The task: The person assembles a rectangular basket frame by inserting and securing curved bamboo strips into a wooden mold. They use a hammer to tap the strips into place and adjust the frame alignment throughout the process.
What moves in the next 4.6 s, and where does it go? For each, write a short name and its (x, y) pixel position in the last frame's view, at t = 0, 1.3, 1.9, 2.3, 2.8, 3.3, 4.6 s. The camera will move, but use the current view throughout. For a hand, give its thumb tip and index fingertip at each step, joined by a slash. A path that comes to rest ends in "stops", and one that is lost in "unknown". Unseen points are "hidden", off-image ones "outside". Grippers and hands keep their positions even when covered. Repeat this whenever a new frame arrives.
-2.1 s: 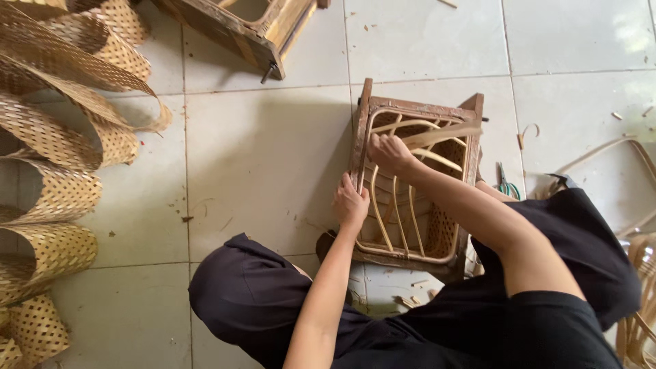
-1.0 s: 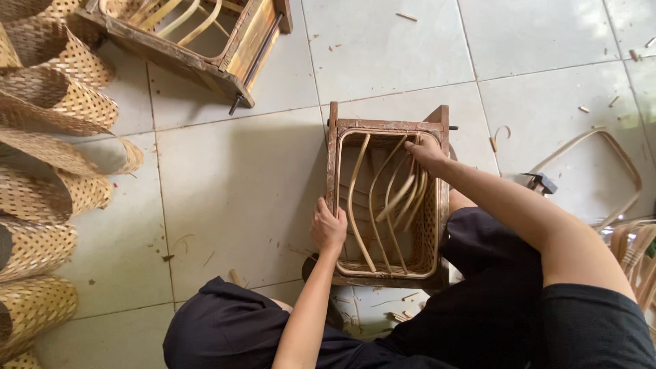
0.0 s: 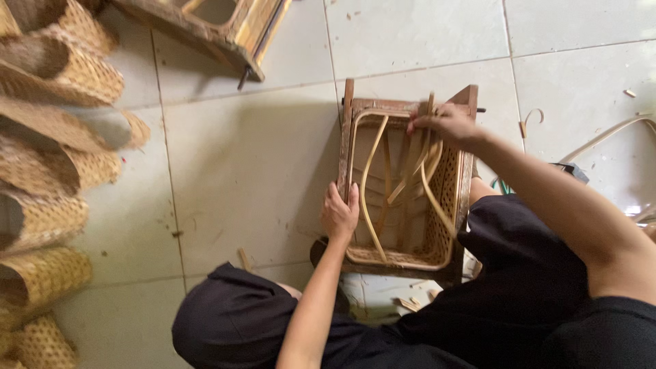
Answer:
wooden mold with woven basket: (405, 187) (419, 201) (419, 201) (410, 204) (404, 184) stops
bundle of wide curved bamboo strips: (425, 169) (360, 175) (323, 159) (439, 47) outside hidden hidden
left hand: (352, 185)/(334, 182) (356, 153)/(368, 152) (327, 145)/(319, 134) (370, 168)/(338, 144) (371, 171)/(343, 149) (362, 158)/(341, 139) (356, 168)/(340, 155)
right hand: (415, 117)/(411, 122) (349, 151)/(356, 106) (355, 177)/(345, 132) (463, 97)/(472, 84) outside (401, 169)/(411, 156) (479, 113)/(482, 99)

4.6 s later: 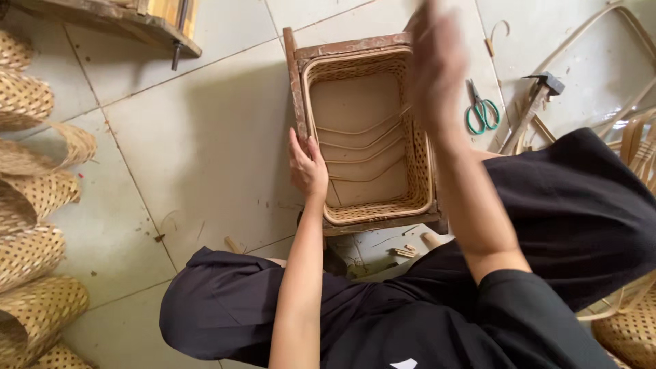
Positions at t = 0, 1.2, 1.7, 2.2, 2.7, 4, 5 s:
wooden mold with woven basket: (364, 138) (362, 132) (364, 124) (361, 133) (362, 129) (360, 124) (365, 127)
right hand: (422, 43)/(421, 25) (374, 80)/(369, 82) (335, 170)/(335, 169) (341, 165)/(342, 165) (345, 163)/(351, 164) (347, 171)/(349, 170) (353, 161)/(349, 152)

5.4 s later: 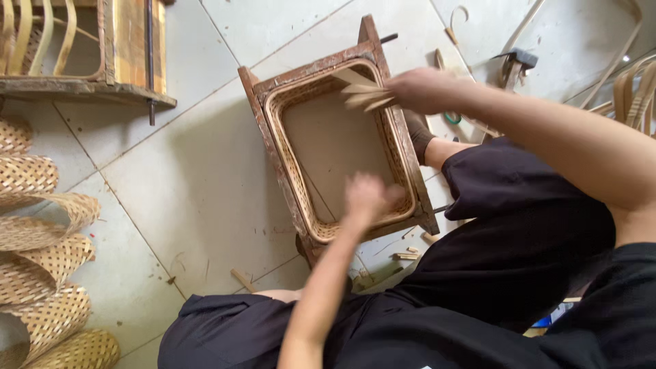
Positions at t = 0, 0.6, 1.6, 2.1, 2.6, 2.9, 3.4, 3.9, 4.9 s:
wooden mold with woven basket: (338, 149) (337, 151) (346, 166) (346, 166) (346, 166) (343, 148) (312, 125) (339, 171) (313, 194)
bunch of short bamboo strips: (374, 94) (440, 88) stops
rectangular bamboo hoop: (338, 150) (338, 149) (342, 153) (343, 153) (396, 51) outside (479, 68) stops
dark metal socket wrench: hidden hidden hidden hidden hidden hidden hidden (496, 172) (387, 77)
left hand: (397, 193)/(370, 175) (430, 205)/(399, 218) (376, 166)/(356, 159) (400, 166)/(397, 161) (407, 193)/(388, 163) (391, 226)/(377, 196) (352, 245)/(350, 228) (330, 189)/(328, 168) (241, 128)/(242, 132)
right hand: (395, 112)/(403, 109) (372, 153)/(378, 148) (362, 89)/(364, 72) (366, 81)/(361, 69) outside outside (490, 173)/(494, 166) (486, 174)/(495, 166) (360, 76)/(364, 78)

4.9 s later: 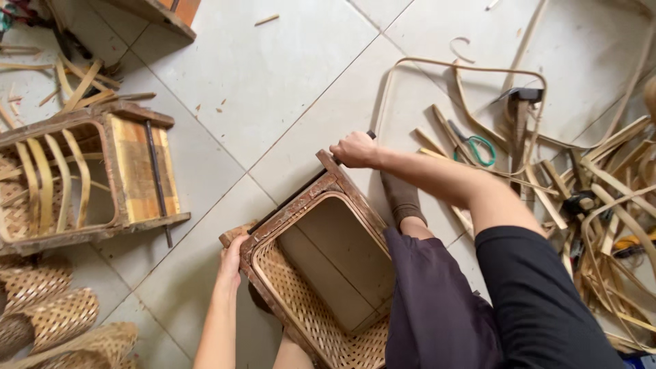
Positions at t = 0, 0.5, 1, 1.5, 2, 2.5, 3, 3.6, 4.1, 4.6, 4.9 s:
wooden mold with woven basket: (323, 277) (320, 256) (323, 251) (333, 262) (367, 273) (378, 249) (377, 259) (358, 273) (350, 275) (343, 275) (344, 263)
dark metal socket wrench: (364, 141) (340, 150) (361, 131) (371, 131) (383, 130) (386, 117) (398, 121) (362, 139) (370, 132) (378, 128) (374, 199)
left hand: (243, 235)/(247, 234) (245, 234)/(249, 236) (246, 230)/(251, 235) (252, 234)/(258, 240) (257, 233)/(262, 239) (264, 227)/(268, 242) (260, 231)/(263, 250) (259, 233)/(266, 244) (258, 232)/(263, 236) (252, 240)/(256, 238) (311, 289)/(288, 271)
right hand: (338, 150)/(342, 150) (346, 162)/(349, 156) (335, 144)/(334, 140) (344, 158)/(351, 154) (365, 146)/(369, 140) (371, 144)/(373, 134) (374, 132)/(377, 131) (340, 164)/(348, 157) (346, 147)/(344, 141) (371, 149)/(373, 139) (370, 214)/(360, 171)

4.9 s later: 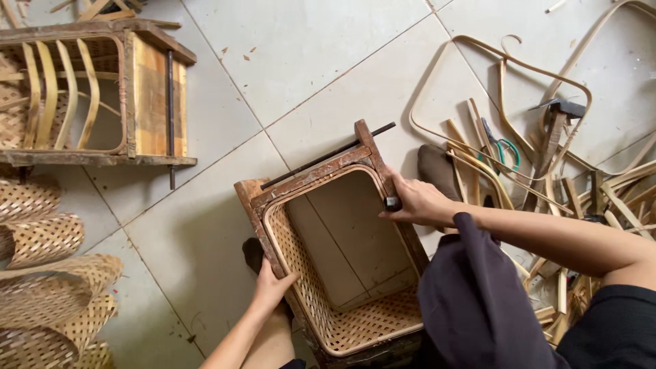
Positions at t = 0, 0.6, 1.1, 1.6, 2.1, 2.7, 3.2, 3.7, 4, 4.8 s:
wooden mold with woven basket: (338, 256) (316, 156) (311, 159) (306, 153) (309, 166) (319, 170) (320, 161) (322, 165) stops
dark metal socket wrench: (394, 203) (435, 128) (444, 217) (416, 214) (420, 219) (437, 228) (443, 222) stops
left hand: (297, 273)/(276, 248) (287, 258)/(263, 242) (305, 276)/(301, 282) (297, 279)/(297, 282) (300, 286)/(296, 291) (309, 290)/(303, 294) (311, 287)/(305, 292) stops
right hand: (386, 217)/(388, 170) (427, 138)/(433, 126) (441, 222)/(443, 215) (419, 221)/(423, 219) (421, 229)/(420, 223) (419, 240)/(419, 228) (427, 224)/(428, 217) stops

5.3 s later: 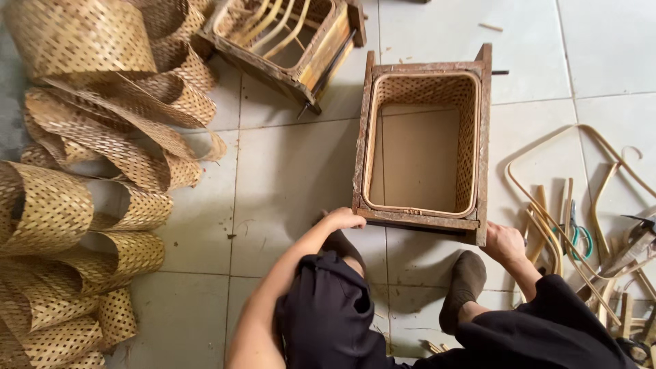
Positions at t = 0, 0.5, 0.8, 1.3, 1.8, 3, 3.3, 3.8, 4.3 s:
wooden mold with woven basket: (423, 146) (422, 139) (424, 139) (425, 134) (423, 140) (424, 143) (418, 141) (411, 133) (403, 133)
dark metal socket wrench: (497, 238) (492, 227) (488, 226) (488, 227) (486, 229) (504, 236) (493, 229) (514, 240) (506, 241)
left hand: (364, 225)/(356, 228) (364, 215)/(358, 217) (360, 210)/(355, 214) (361, 211)/(356, 216) (363, 209)/(356, 217) (361, 211)/(352, 215) (356, 207)/(342, 214) (355, 214)/(340, 213) (351, 212)/(341, 211)
right hand: (480, 231)/(484, 227) (479, 223)/(479, 221) (466, 242)/(465, 233) (469, 232)/(467, 229) (479, 223)/(477, 222) (473, 257)/(478, 234) (481, 221)/(478, 208) (488, 228)/(488, 213) (491, 227)/(485, 219)

